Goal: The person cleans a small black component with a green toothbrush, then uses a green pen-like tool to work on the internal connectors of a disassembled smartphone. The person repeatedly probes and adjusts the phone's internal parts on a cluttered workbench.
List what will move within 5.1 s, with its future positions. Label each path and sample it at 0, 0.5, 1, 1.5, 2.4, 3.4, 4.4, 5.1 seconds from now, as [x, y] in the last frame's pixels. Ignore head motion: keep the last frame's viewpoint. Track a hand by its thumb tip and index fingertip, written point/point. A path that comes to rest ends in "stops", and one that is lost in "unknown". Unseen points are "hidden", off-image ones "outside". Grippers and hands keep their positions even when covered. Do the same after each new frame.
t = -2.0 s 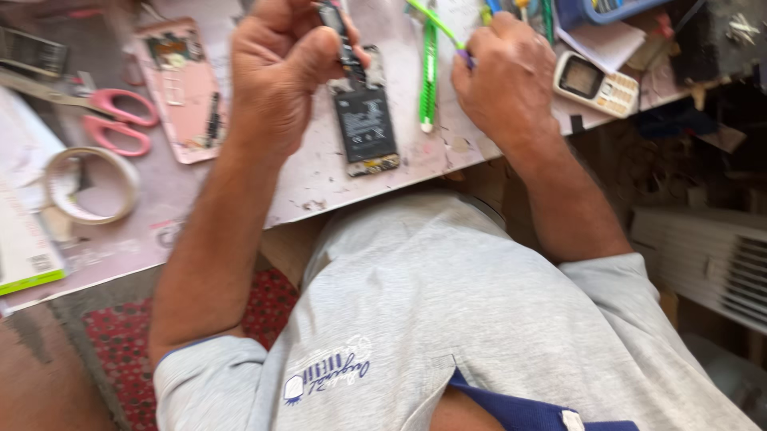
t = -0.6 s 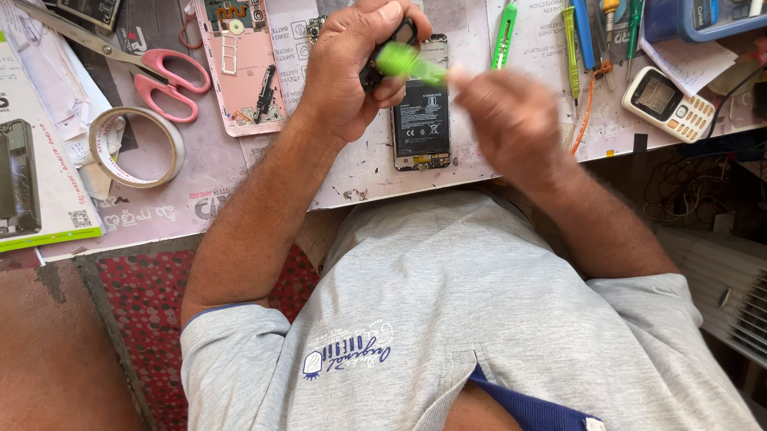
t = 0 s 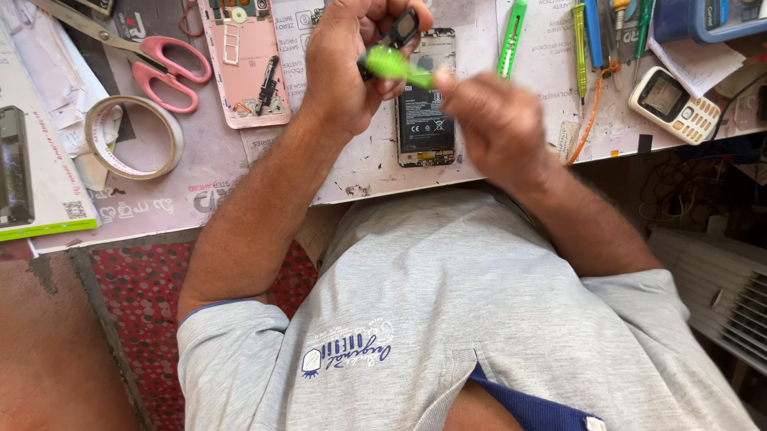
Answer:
green toothbrush: [439, 83] [450, 80] [447, 80] [427, 90] [447, 75] [455, 71] [446, 78] [443, 80]
left hand: outside/[418, 22] outside/[415, 20] outside/[407, 16] outside/[408, 5] outside/[416, 30] outside/[408, 23] outside/[405, 32] [359, 5]/[402, 24]
right hand: [455, 95]/[442, 75] [459, 88]/[446, 74] [465, 86]/[448, 72] [436, 109]/[436, 79] [447, 99]/[447, 68] [452, 93]/[454, 63] [445, 101]/[446, 70] [442, 99]/[442, 68]

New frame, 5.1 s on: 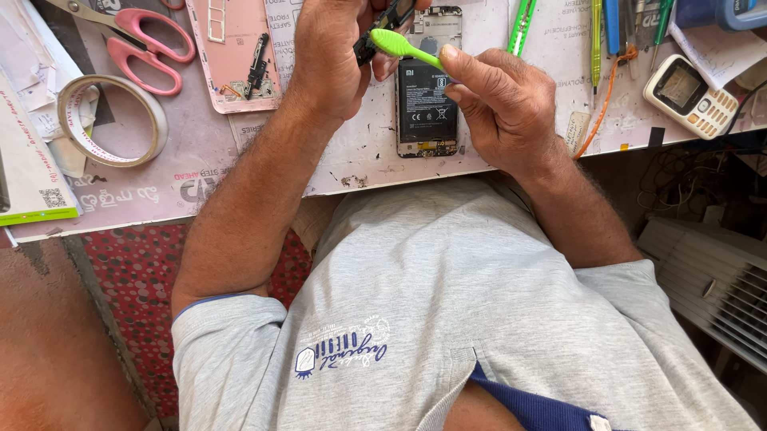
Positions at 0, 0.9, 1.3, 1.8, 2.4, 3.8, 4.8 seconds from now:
green toothbrush: [445, 66] [443, 71] [439, 74] [436, 75] [435, 76] [427, 78] [427, 77]
left hand: outside/[401, 0] outside/[411, 2] outside/[409, 4] outside/[413, 19] outside/[408, 20] outside/[412, 18] outside/[417, 23]

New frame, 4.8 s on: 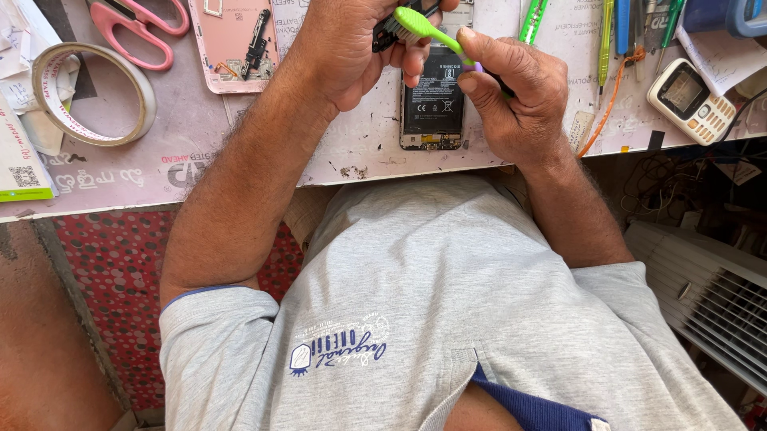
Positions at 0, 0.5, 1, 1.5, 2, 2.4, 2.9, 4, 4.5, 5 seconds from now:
small black phone component: [394, 20] [393, 22] [401, 35] [417, 14] [408, 10] [404, 8] [399, 5] [477, 30] [501, 74] [491, 63]
green toothbrush: [467, 57] [470, 58] [516, 53] [479, 59] [610, 42] [585, 97] stops
left hand: outside/[436, 3] outside/[430, 11] outside/[422, 14] outside/[448, 8] outside outside outside [464, 33]/[474, 21] unknown
right hand: [456, 81]/[464, 40] [460, 81]/[466, 41] [501, 78]/[518, 37] [479, 74]/[483, 45] [595, 64]/[613, 41] [525, 52]/[553, 18] [445, 63]/[457, 17] [490, 75]/[504, 39] [500, 88]/[516, 76] [489, 73]/[517, 52]

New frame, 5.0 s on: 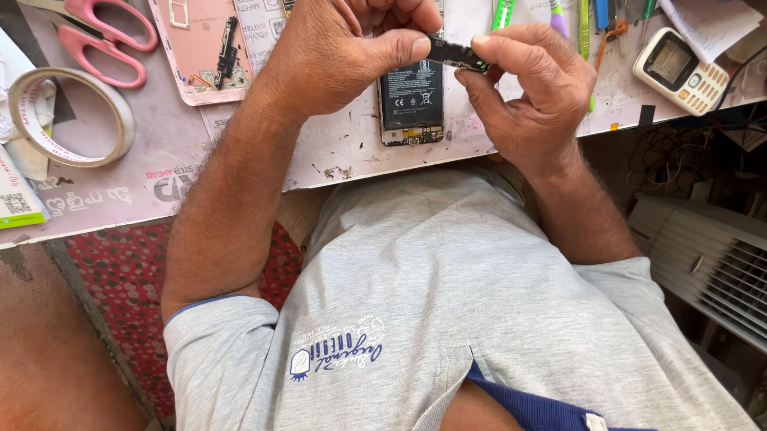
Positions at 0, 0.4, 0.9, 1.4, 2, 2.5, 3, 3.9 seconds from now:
small black phone component: [451, 53] [451, 56] [422, 118] [397, 135] [398, 128] [398, 128] [433, 110] [478, 101]
left hand: [431, 49]/[431, 34] [428, 53]/[427, 34] [375, 76]/[343, 73] [363, 147]/[359, 126] [380, 144]/[373, 117] [380, 144]/[370, 120] [379, 146]/[370, 120] [401, 136]/[364, 122]
right hand: [452, 62]/[475, 39] [457, 68]/[471, 46] [441, 132]/[450, 122] [418, 142]/[422, 136] [422, 135]/[423, 128] [421, 137]/[425, 128] [450, 109]/[454, 99] [503, 109]/[508, 92]

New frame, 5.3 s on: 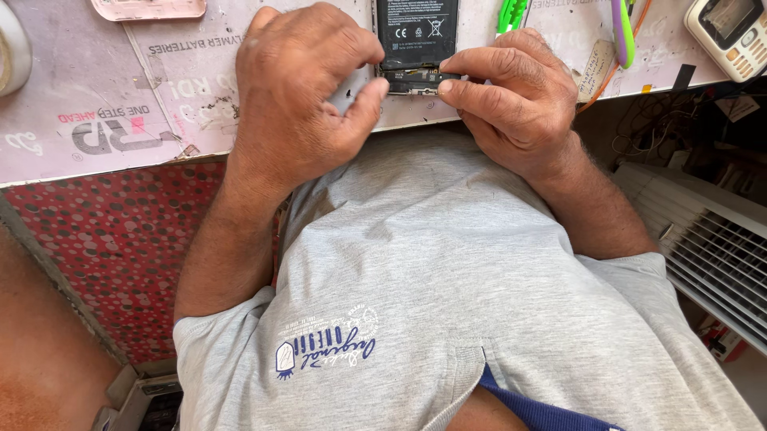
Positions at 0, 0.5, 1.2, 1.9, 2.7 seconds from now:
small black phone component: [417, 80] [410, 78] [411, 77] [407, 80] [432, 65]
left hand: [376, 87]/[370, 71] [379, 92]/[374, 69] [388, 93]/[374, 72] [387, 86]/[386, 59] [421, 70]/[428, 38]
right hand: [438, 89]/[444, 87] [458, 80]/[444, 83] [440, 89]/[437, 80] [436, 88]/[432, 85] outside

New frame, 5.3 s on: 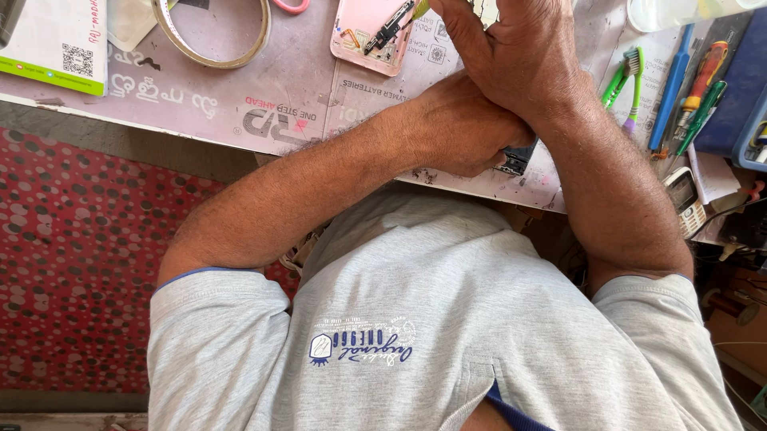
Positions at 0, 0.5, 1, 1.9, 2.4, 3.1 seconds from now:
yellow-green pen-like screwdriver: hidden hidden [489, 5] [662, 54] [711, 42] [712, 81]
left hand: [501, 142]/[517, 143] [501, 145]/[513, 144] [509, 163]/[510, 148] [571, 84]/[580, 57] [587, 61]/[593, 51] [588, 83]/[574, 81]

